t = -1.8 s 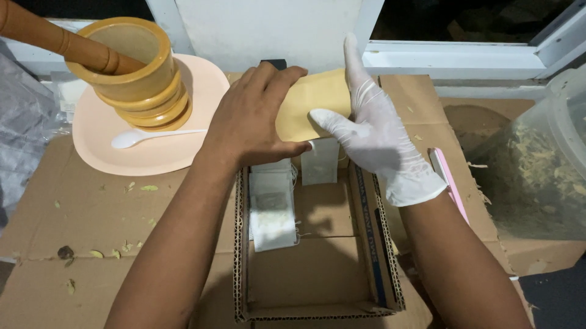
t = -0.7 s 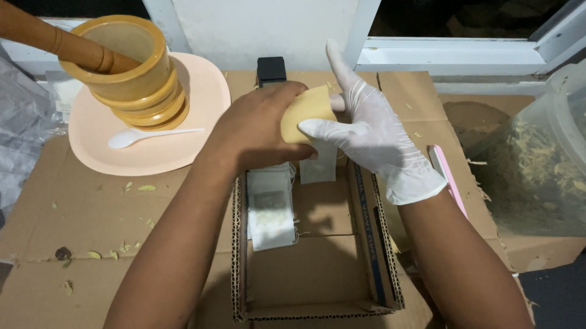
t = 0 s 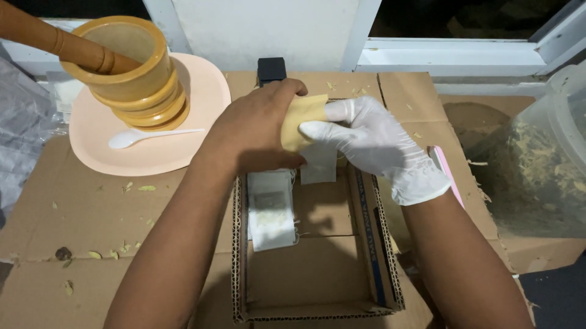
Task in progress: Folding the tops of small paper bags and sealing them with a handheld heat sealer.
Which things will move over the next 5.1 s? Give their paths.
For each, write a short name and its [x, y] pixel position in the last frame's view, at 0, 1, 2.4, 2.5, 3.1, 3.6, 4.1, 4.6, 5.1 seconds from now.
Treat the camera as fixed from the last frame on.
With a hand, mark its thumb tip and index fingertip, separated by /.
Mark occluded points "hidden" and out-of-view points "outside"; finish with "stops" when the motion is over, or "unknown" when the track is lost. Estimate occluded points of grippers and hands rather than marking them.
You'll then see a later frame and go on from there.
small brown paper bag: [302, 119] [300, 121] [312, 124] [312, 123] [308, 124] [310, 134] stops
left hand: [301, 169]/[302, 96] [299, 142]/[298, 118] [310, 157]/[300, 107] [313, 154]/[308, 87] [318, 161]/[299, 84] [326, 170]/[304, 94] [324, 163]/[300, 94] [326, 165]/[308, 96] [325, 166]/[307, 95]
right hand: [303, 129]/[294, 134] [302, 118]/[296, 114] [322, 132]/[307, 111] [324, 132]/[310, 105] [328, 134]/[301, 113] [321, 133]/[313, 115] [333, 119]/[319, 105] [345, 108]/[336, 105] [342, 139]/[343, 130]

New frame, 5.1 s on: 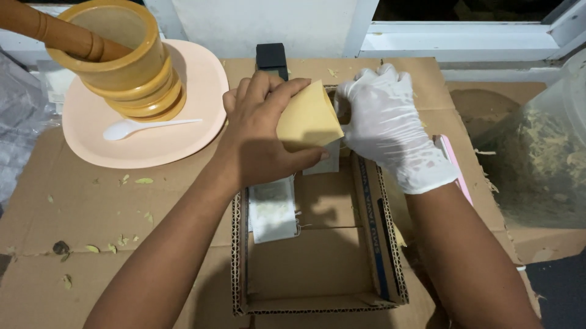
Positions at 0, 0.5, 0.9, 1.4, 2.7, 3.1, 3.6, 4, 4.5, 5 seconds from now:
white tea bag with string: [327, 158] [332, 153] [335, 150] [332, 153] [350, 110] [365, 96] [353, 100] [341, 96] [329, 90] [321, 98]
left hand: [326, 157]/[307, 82] [323, 159]/[308, 85] [322, 155]/[305, 81] [322, 157]/[304, 82] [330, 164]/[308, 89] [329, 164]/[304, 89] [327, 169]/[304, 94] [328, 162]/[301, 88] [321, 150]/[294, 80] [321, 148]/[293, 79]
right hand: [344, 128]/[345, 119] [345, 117]/[342, 114] [344, 112]/[344, 118] [336, 136]/[342, 110] [355, 97]/[337, 91] [367, 89]/[366, 65] [359, 94]/[357, 69] [343, 85]/[350, 68] [330, 88]/[328, 72] [327, 100]/[321, 85]

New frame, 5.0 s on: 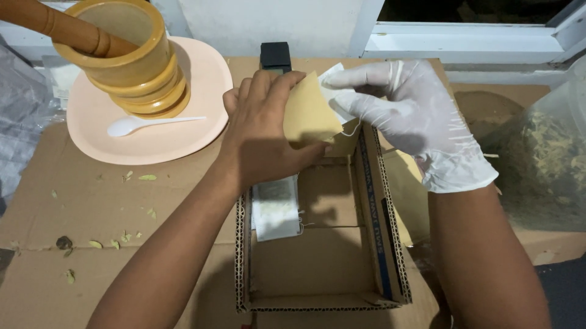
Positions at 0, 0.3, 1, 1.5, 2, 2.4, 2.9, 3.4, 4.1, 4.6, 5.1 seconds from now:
right hand: [335, 99]/[329, 83] [345, 83]/[341, 68] [352, 92]/[338, 68] [351, 114]/[324, 71] [354, 111]/[331, 67] [379, 112]/[342, 61] [362, 118]/[340, 62] [349, 104]/[339, 43] [348, 112]/[335, 64] [347, 129]/[329, 54] [345, 120]/[341, 44]

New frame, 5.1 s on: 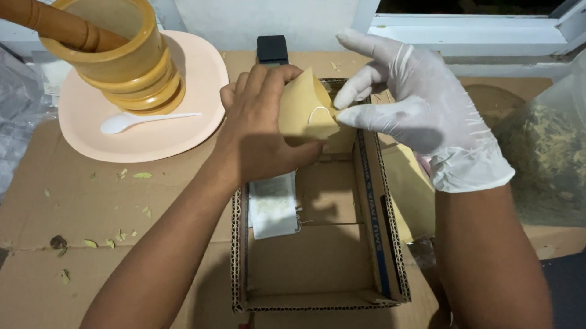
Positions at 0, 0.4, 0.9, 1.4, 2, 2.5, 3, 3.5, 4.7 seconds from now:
small brown paper bag: [305, 109] [304, 111] [306, 119] [304, 115] [303, 110] [315, 119] [326, 130] [329, 129] [323, 133]
left hand: [325, 146]/[298, 75] [324, 151]/[300, 76] [325, 159]/[300, 87] [332, 152]/[293, 87] [339, 145]/[292, 82] [313, 119]/[299, 99] [317, 122]/[301, 83] [312, 113]/[287, 88] [309, 117]/[308, 101]
right hand: [342, 115]/[338, 35] [332, 106]/[328, 31] [318, 106]/[332, 30] [329, 86]/[339, 28] [320, 110]/[320, 35] [352, 100]/[336, 33] [345, 102]/[313, 80] [340, 100]/[313, 82] [344, 118]/[319, 61]

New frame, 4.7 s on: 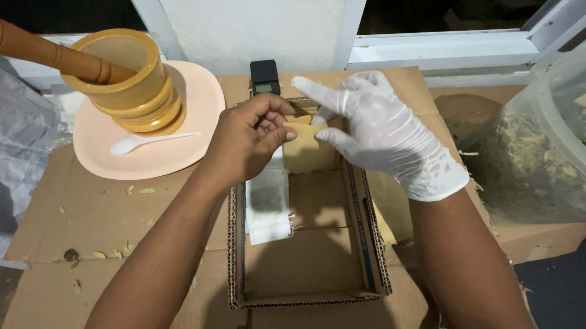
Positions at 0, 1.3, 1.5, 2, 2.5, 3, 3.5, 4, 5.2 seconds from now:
small brown paper bag: [308, 145] [319, 140] [321, 137] [319, 147] [308, 144] [315, 142] stops
pink handheld heat sealer: hidden hidden hidden hidden hidden hidden hidden [449, 180] [447, 160]
left hand: [293, 131]/[292, 118] [295, 136]/[289, 115] [298, 137]/[294, 113] [294, 144]/[295, 119] [291, 141]/[282, 118] [286, 138]/[274, 110] [313, 144]/[312, 101] [417, 163]/[424, 129] [413, 157]/[424, 147]
right hand: [324, 131]/[298, 83] [332, 108]/[322, 59] [343, 107]/[324, 54] [326, 117]/[304, 69] [325, 117]/[306, 72] [322, 116]/[308, 82] [334, 134]/[323, 100] [456, 149]/[466, 128] [441, 181]/[463, 149]

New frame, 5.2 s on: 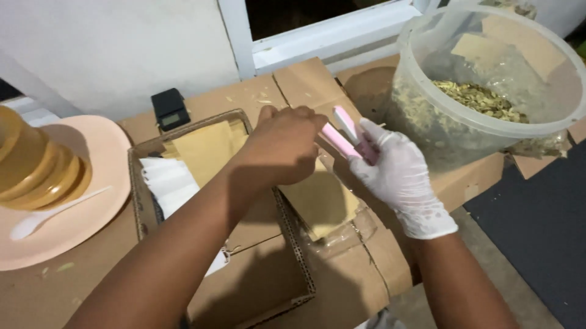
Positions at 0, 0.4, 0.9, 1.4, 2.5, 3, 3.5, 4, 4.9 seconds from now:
small brown paper bag: [205, 151] [205, 151] [205, 151] [205, 151] [216, 166] [211, 170] [203, 172] [210, 172] [210, 173]
pink handheld heat sealer: [352, 140] [267, 130] [213, 133] [222, 137] [200, 127] [209, 141] [211, 148] stops
left hand: [311, 150]/[322, 136] [231, 156]/[232, 109] [170, 156]/[147, 106] [188, 156]/[180, 116] [186, 150]/[182, 152] [184, 157]/[181, 159] [180, 157]/[169, 148] [199, 172]/[191, 147] [202, 174]/[191, 132]
right hand: [351, 161]/[362, 126] [282, 149]/[278, 102] [240, 151]/[224, 113] [255, 154]/[240, 119] [222, 138]/[211, 105] [232, 150]/[211, 119] [235, 150]/[215, 132] [230, 154]/[220, 134] [231, 153]/[216, 134]

